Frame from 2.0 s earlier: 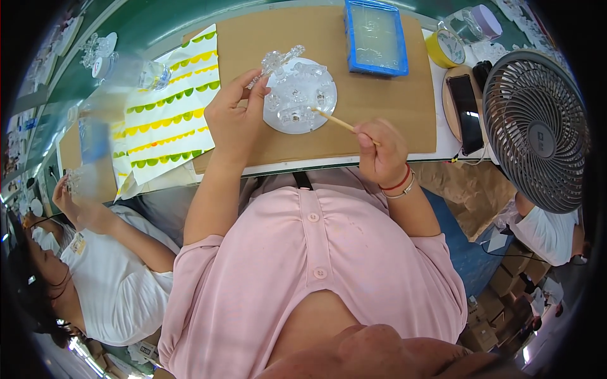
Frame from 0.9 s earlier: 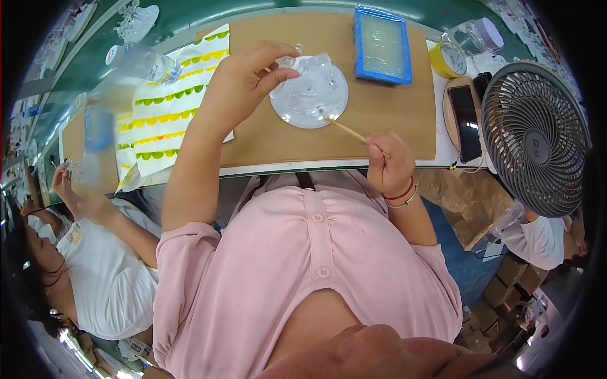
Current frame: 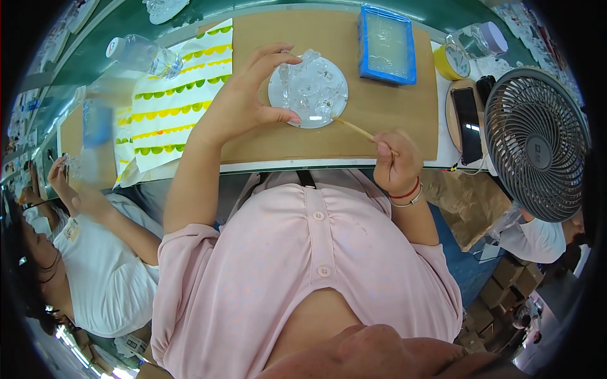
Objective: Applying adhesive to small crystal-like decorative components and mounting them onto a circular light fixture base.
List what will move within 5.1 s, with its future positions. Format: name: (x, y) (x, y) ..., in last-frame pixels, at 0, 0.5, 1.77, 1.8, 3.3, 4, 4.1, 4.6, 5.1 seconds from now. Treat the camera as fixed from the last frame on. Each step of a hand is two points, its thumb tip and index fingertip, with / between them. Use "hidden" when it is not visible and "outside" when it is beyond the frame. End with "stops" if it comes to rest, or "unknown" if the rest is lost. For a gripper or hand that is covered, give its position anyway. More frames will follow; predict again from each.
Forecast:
wooden-handled glue brush: (365, 135) (355, 141) (403, 74) (406, 75) (369, 134) (372, 141) (372, 144) (369, 139) (374, 147)
white round base with crystal ornaments: (308, 91) (306, 94) (313, 92) (313, 92) (314, 94) (319, 100) (320, 100) (318, 105) (319, 105)
white round base with crystal ornaments: (168, 8) (168, 8) (168, 8) outside (255, 35) stops
left hand: (297, 123)/(297, 61) (307, 130)/(289, 75) outside outside (317, 129)/(306, 69) (293, 113)/(297, 95) (297, 113)/(300, 96) (314, 130)/(314, 117) (305, 137)/(304, 92)
right hand: (382, 135)/(380, 132) (367, 152)/(368, 147) (419, 72)/(418, 71) (423, 74)/(421, 72) (384, 140)/(383, 137) (387, 147)/(386, 144) (385, 149)/(384, 147) (382, 143)/(382, 140) (393, 154)/(392, 148)

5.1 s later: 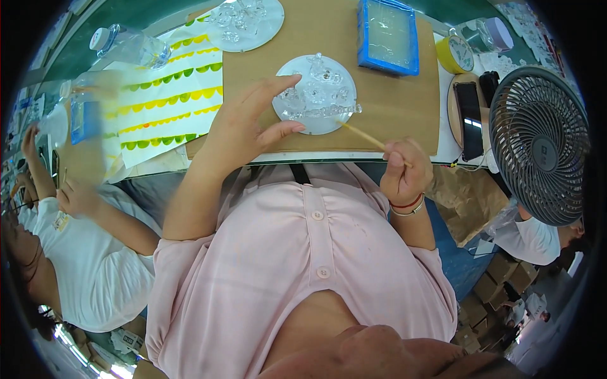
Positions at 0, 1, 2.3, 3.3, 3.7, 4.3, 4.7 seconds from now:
wooden-handled glue brush: (374, 141) (427, 69) (397, 98) (376, 127) (376, 139) (404, 109) (418, 136)
white round base with crystal ornaments: (315, 95) (317, 94) (331, 92) (334, 91) (335, 91) (338, 92) (340, 92)
left hand: (299, 128)/(299, 80) (319, 119)/(309, 97) (312, 108)/(314, 99) (325, 109)/(328, 99) (327, 109)/(330, 98) (327, 110)/(330, 99) (324, 106)/(334, 95)
right hand: (394, 149)/(392, 143) (450, 71)/(444, 70) (410, 100)/(406, 96) (396, 132)/(394, 127) (391, 142)/(391, 142) (418, 113)/(415, 109) (447, 149)/(440, 142)

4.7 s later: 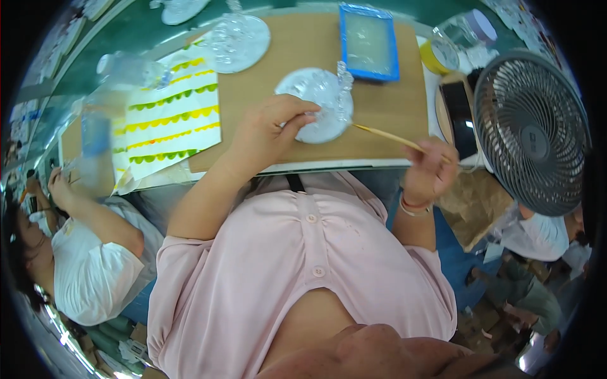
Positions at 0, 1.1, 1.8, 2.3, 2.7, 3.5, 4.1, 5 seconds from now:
wooden-handled glue brush: (403, 141) (413, 127) (393, 64) (397, 67) (391, 63) (366, 148) (332, 137) (323, 127)
white round base with crystal ornaments: (314, 105) outside outside outside outside outside outside hidden
white round base with crystal ornaments: (237, 44) (237, 44) (231, 44) (287, 102) (300, 112) (301, 114) (301, 113) (294, 115)
left hand: (309, 119)/(317, 108) outside (217, 14)/(227, 6) (271, 80)/(264, 63) (272, 101)/(268, 91) (269, 110)/(266, 94) (268, 108)/(265, 96) (277, 107)/(273, 97)
right hand: (432, 151)/(426, 144) (451, 159)/(444, 146) (412, 60)/(411, 61) (404, 59)/(408, 63) (405, 51)/(408, 58) (388, 149)/(387, 145) (336, 152)/(342, 145) (334, 126)/(339, 123)

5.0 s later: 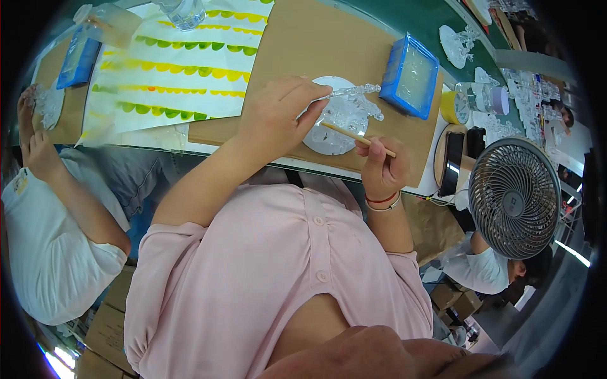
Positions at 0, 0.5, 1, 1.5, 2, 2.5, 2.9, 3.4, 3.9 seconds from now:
wooden-handled glue brush: (358, 138) (339, 144) (340, 134) (370, 120) (381, 133) (402, 126) (402, 142) (431, 112) (398, 138)
white round base with crystal ornaments: (333, 116) (336, 116) (336, 115) (336, 115) (332, 115) (328, 115) (325, 115) (316, 111) (317, 110)
left hand: (322, 102)/(326, 92) (323, 101)/(331, 92) (323, 100)/(331, 91) (321, 99)/(330, 89) (319, 98)/(324, 90) (318, 99)/(322, 88) (324, 92)/(329, 83) (322, 79)/(329, 70) (324, 78)/(331, 68)
right hand: (372, 141)/(373, 140) (337, 163)/(347, 156) (334, 148)/(344, 142) (379, 119)/(381, 120) (397, 135)/(395, 134) (416, 121)/(413, 122) (422, 147)/(417, 144) (448, 116)/(444, 115) (419, 138)/(412, 136)

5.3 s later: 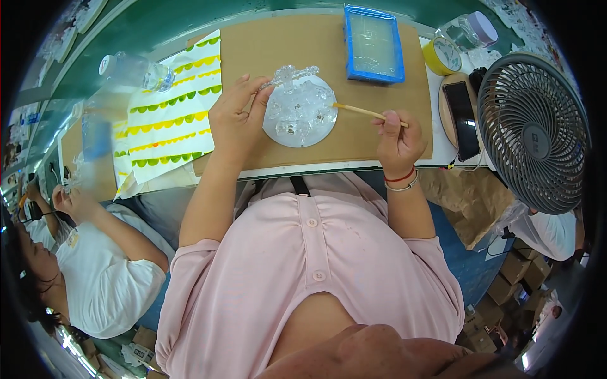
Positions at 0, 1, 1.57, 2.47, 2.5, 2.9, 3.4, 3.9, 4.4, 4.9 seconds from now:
wooden-handled glue brush: (371, 114) (375, 119) (364, 139) (374, 123) (373, 122) (357, 138) (418, 88) (407, 103) (382, 122) (375, 126)
white round base with crystal ornaments: (300, 110) (302, 104) (300, 109) (303, 109) (303, 109) (306, 108) (308, 103) stops
left hand: (268, 89)/(263, 80) (277, 102)/(271, 68) (269, 130)/(283, 76) (305, 143)/(278, 99) (306, 142)/(278, 99) (319, 142)/(282, 99) (321, 136)/(285, 91) (320, 137)/(296, 89) (305, 132)/(290, 76) (292, 115)/(285, 89)
right hand: (388, 116)/(386, 114) (390, 120)/(389, 120) (380, 140)/(380, 137) (388, 124)/(389, 121) (388, 124)/(388, 122) (371, 139)/(371, 137) (446, 96)/(442, 92) (437, 106)/(431, 103) (397, 120)/(396, 117) (390, 117)/(391, 119)

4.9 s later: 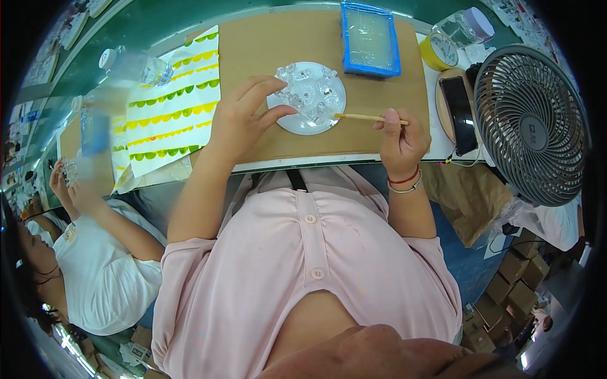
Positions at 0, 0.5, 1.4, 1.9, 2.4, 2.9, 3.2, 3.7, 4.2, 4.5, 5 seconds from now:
wooden-handled glue brush: (371, 118) (366, 126) (370, 129) (368, 126) (374, 120) (414, 80) (404, 68) (364, 103) (368, 94) (366, 109) (359, 107)
left hand: (288, 108)/(281, 82) (301, 116)/(288, 103) (298, 136)/(289, 90) (316, 139)/(292, 101) (294, 127)/(297, 112) (295, 111)/(291, 100) (298, 109)/(294, 98) (298, 110)/(297, 100) (305, 109)/(300, 99) (307, 107)/(304, 97) (309, 106)/(306, 97)
right hand: (386, 109)/(386, 112) (379, 118)/(380, 120) (387, 125)/(386, 125) (382, 127)/(380, 127) (388, 120)/(386, 120) (441, 84)/(433, 82) (423, 66)/(419, 68) (376, 92)/(377, 95) (381, 86)/(380, 89) (377, 99)/(377, 101) (370, 106)/(370, 106)

